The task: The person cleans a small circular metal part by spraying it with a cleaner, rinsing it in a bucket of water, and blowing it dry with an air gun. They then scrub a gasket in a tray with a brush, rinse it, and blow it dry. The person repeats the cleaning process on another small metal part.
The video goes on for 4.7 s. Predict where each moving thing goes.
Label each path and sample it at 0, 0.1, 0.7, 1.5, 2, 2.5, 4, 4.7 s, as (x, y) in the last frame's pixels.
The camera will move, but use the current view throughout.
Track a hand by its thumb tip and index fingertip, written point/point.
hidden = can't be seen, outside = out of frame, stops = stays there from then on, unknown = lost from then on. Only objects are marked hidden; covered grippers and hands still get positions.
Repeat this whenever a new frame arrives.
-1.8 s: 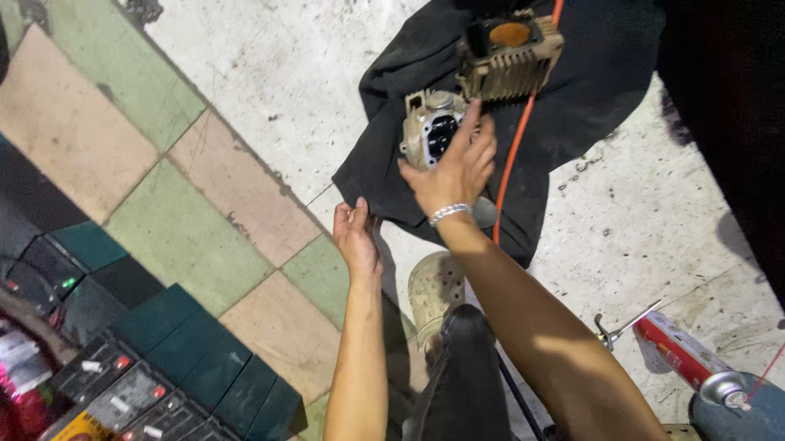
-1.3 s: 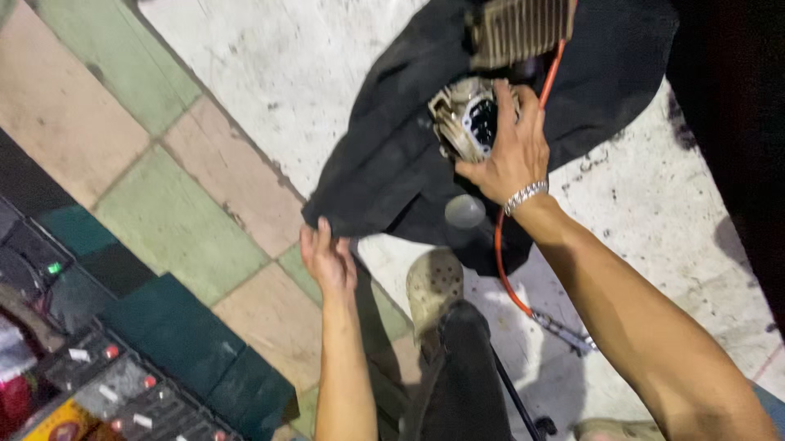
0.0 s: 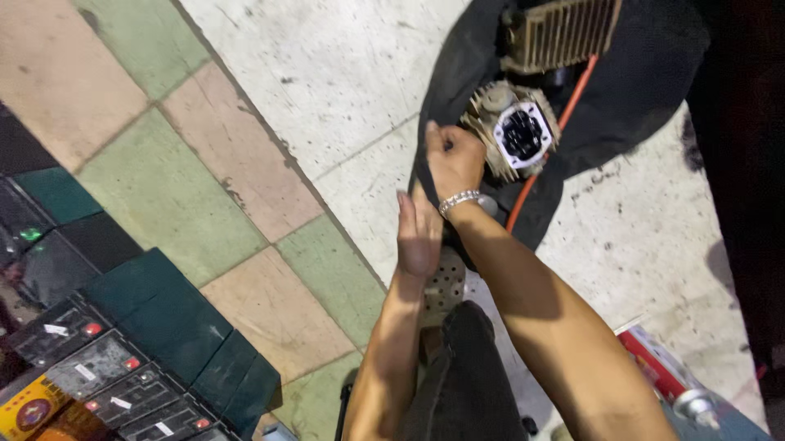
left hand: (398, 196)/(436, 170) (382, 212)/(423, 179) (359, 157)/(402, 103) (436, 119)/(401, 93) (452, 155)/(428, 117) (438, 194)/(426, 146) (410, 241)/(407, 231) (437, 141)/(413, 106)
right hand: (436, 128)/(438, 144) (436, 124)/(438, 140) (436, 145)/(452, 142) (469, 169)/(443, 176) (453, 158)/(461, 148) (424, 211)/(415, 185) (405, 173)/(397, 176) (438, 144)/(453, 149)

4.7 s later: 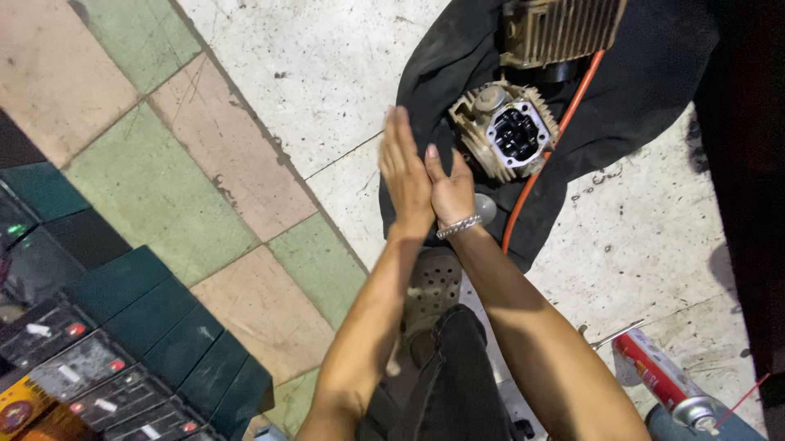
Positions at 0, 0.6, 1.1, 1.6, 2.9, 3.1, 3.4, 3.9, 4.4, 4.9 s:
round metal cover: (483, 208) (483, 208) (483, 208) (491, 217) outside outside outside outside outside outside
air blow gun with orange hose: (601, 343) (601, 343) (601, 343) (601, 343) outside outside outside outside outside outside
black cloth: (549, 116) (563, 129) (563, 143) (596, 354) stops
left hand: (427, 143)/(402, 108) (391, 177)/(393, 149) (376, 231)/(388, 202) (478, 222)/(476, 180) unknown
right hand: (428, 145)/(444, 150) (418, 164)/(403, 151) (380, 167)/(374, 158) (519, 320)/(512, 319) outside outside outside outside outside outside

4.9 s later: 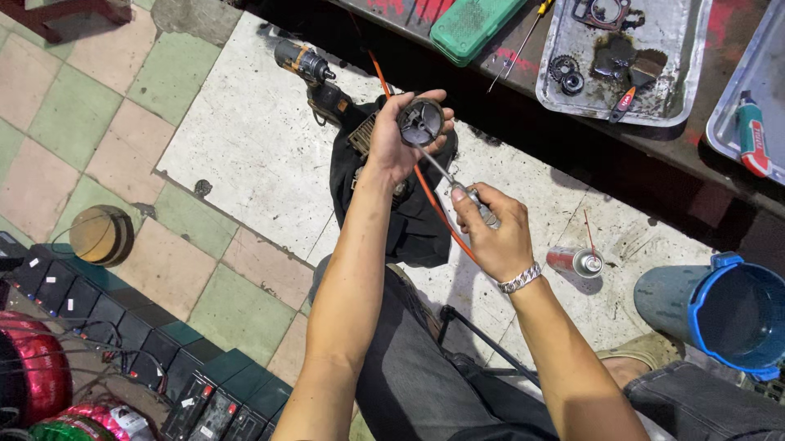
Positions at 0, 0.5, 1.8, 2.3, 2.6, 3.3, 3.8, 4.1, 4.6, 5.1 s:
round metal cover: (420, 123) (417, 118) (414, 118) (410, 117) (410, 118) (410, 120) (398, 118) (401, 115) stops
air blow gun with orange hose: (472, 200) (474, 198) (464, 188) (461, 186) (459, 186) (459, 183) (469, 186) (464, 189) (451, 191) (450, 188)
left hand: (406, 94)/(441, 93) (405, 87)/(439, 89) (402, 90)/(434, 90) (398, 91)/(429, 89) (400, 91)/(430, 91) (400, 94)/(429, 93) (379, 89)/(415, 85) (381, 87)/(418, 83) (389, 89)/(424, 88) (389, 90)/(425, 89)
right hand: (454, 192)/(459, 213) (460, 190)/(464, 210) (448, 181)/(454, 197) (447, 179)/(452, 197) (446, 181)/(451, 197) (446, 177)/(452, 195) (462, 180)/(451, 190) (454, 186)/(449, 200) (437, 183)/(448, 210) (435, 180)/(447, 209)

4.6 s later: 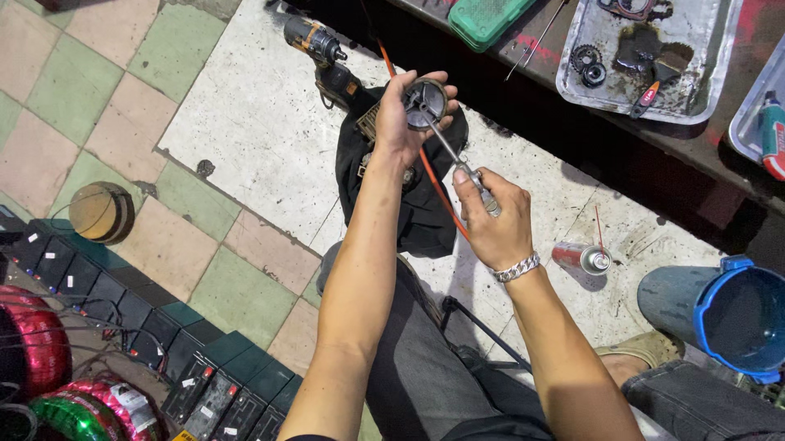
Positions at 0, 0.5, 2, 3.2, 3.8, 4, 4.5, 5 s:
air blow gun with orange hose: (473, 181) (472, 178) (474, 178) (474, 176) (477, 179) (486, 176) (492, 167) (478, 174)
left hand: (407, 72)/(443, 73) (407, 73)/(443, 75) (413, 87)/(447, 83) (420, 87)/(431, 65) (421, 75)/(417, 69) (420, 87)/(415, 62) (439, 110)/(437, 70) (429, 111)/(441, 77)
right hand: (457, 173)/(466, 201) (455, 170)/(464, 200) (459, 172)/(464, 198) (458, 171)/(461, 199) (465, 174)/(465, 202) (474, 169)/(472, 195) (478, 157)/(474, 186) (464, 168)/(465, 195)

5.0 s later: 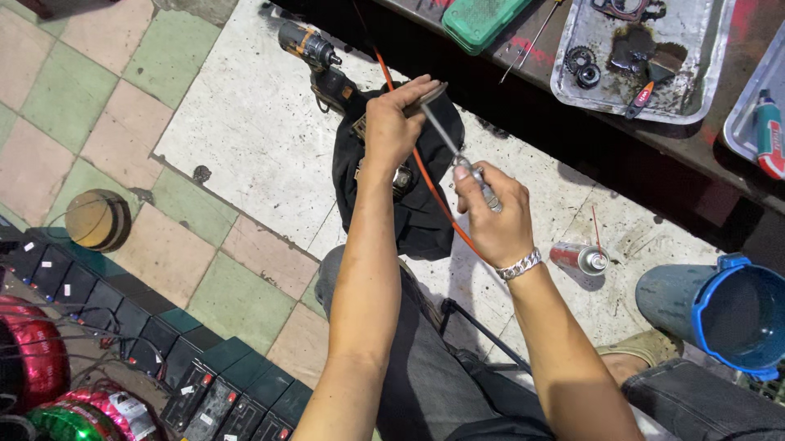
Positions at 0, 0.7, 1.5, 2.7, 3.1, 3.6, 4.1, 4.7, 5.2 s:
air blow gun with orange hose: (473, 175) (478, 178) (487, 171) (487, 178) (484, 180) (489, 171) (488, 170) (500, 180) (478, 180)
left hand: (424, 112)/(435, 79) (423, 102)/(430, 88) (418, 104)/(431, 88) (403, 76)/(413, 73) (402, 79)/(410, 68) (433, 106)/(427, 75) (430, 112)/(424, 89) (428, 113)/(422, 82) (413, 111)/(428, 94)
right hand: (459, 169)/(461, 196) (465, 171)/(463, 199) (477, 164)/(470, 192) (475, 171)/(470, 200) (473, 173)/(467, 202) (478, 165)/(467, 191) (479, 169)/(466, 194) (495, 171)/(474, 181) (465, 172)/(461, 201)

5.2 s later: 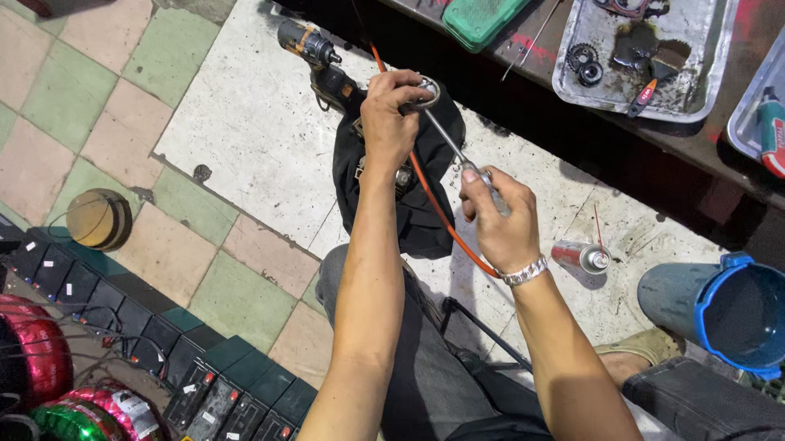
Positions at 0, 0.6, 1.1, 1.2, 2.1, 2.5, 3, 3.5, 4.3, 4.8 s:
round metal cover: (422, 93) (416, 92) (414, 92) (401, 114) (394, 120) (396, 118) (441, 125) (531, 208) outside outside
air blow gun with orange hose: (480, 179) (495, 169) (504, 171) (487, 176) (462, 190) (467, 195) (511, 230) (490, 284) (473, 308) (473, 308)
black folding stool: (491, 339) (491, 339) (491, 339) (491, 339) (491, 339) (491, 339) (491, 339) (491, 339) (480, 398) (488, 365)
left hand: (415, 109)/(430, 92) (412, 105)/(418, 77) (413, 98)/(417, 75) (388, 76)/(411, 76) (385, 75)/(435, 65) (391, 82)/(433, 61) (440, 99)/(455, 93) (526, 176)/(515, 182) (781, 177)/(761, 174) (682, 106)/(664, 110)
right hand: (467, 171)/(463, 200) (489, 162)/(471, 166) (499, 162)/(478, 160) (481, 169)/(463, 169) (447, 185)/(444, 203) (450, 194)/(448, 213) (514, 215)/(510, 202) (498, 279)/(491, 284) (445, 338)/(449, 344) (427, 328)/(429, 338)

